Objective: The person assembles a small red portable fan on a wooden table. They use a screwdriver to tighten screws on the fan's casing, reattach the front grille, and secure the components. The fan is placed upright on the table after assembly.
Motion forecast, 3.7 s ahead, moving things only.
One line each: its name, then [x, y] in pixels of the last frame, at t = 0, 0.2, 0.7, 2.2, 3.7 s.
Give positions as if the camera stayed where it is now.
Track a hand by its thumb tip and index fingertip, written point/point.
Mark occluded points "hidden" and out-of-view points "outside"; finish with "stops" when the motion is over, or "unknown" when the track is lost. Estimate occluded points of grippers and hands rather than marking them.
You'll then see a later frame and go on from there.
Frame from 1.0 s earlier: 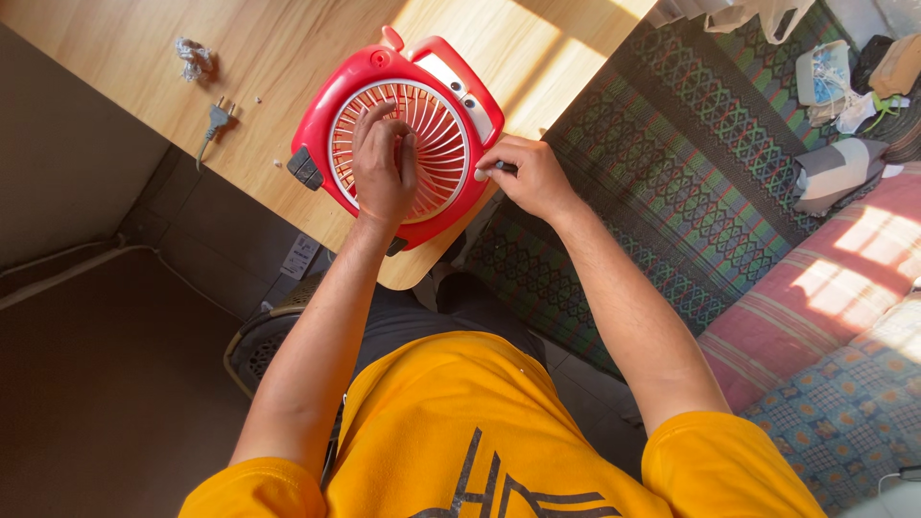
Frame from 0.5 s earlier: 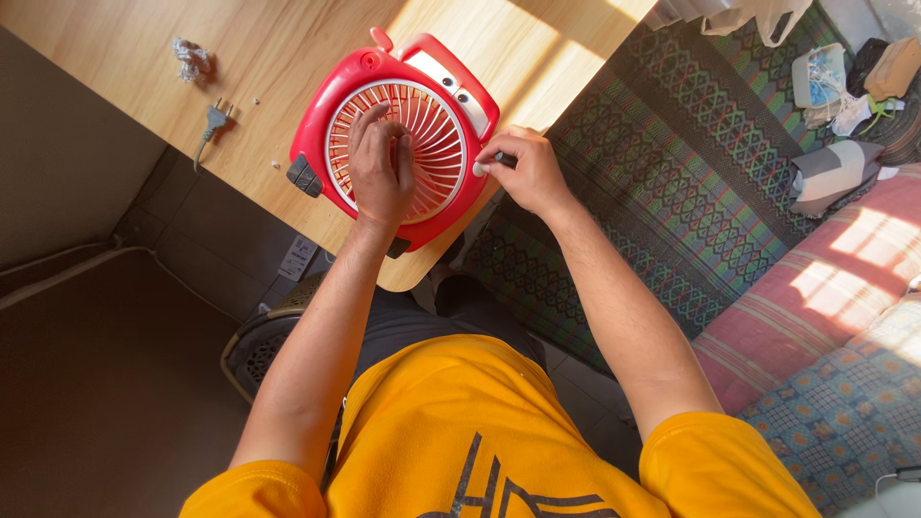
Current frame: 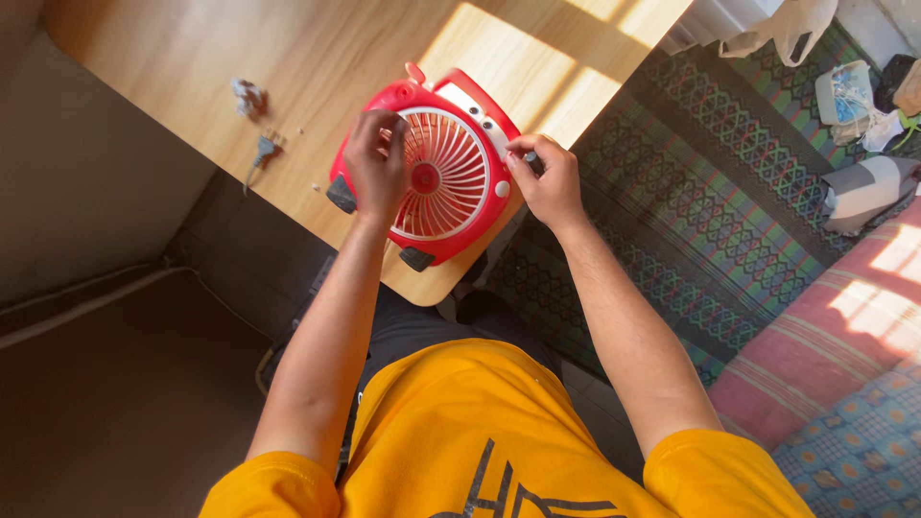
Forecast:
small dark-handled screwdriver: [532, 161] [537, 167] [532, 179] [510, 198] [590, 266]
small round white cap: hidden [402, 101] [413, 94] [394, 76] [385, 52]
left hand: [400, 122]/[397, 119] [399, 87]/[398, 84] [417, 87]/[420, 81] [395, 65]/[397, 68] [516, 170]/[522, 171]
right hand: [509, 155]/[509, 147] [516, 159]/[514, 150] [510, 172]/[510, 161] [489, 187]/[493, 178] [582, 251]/[578, 242]

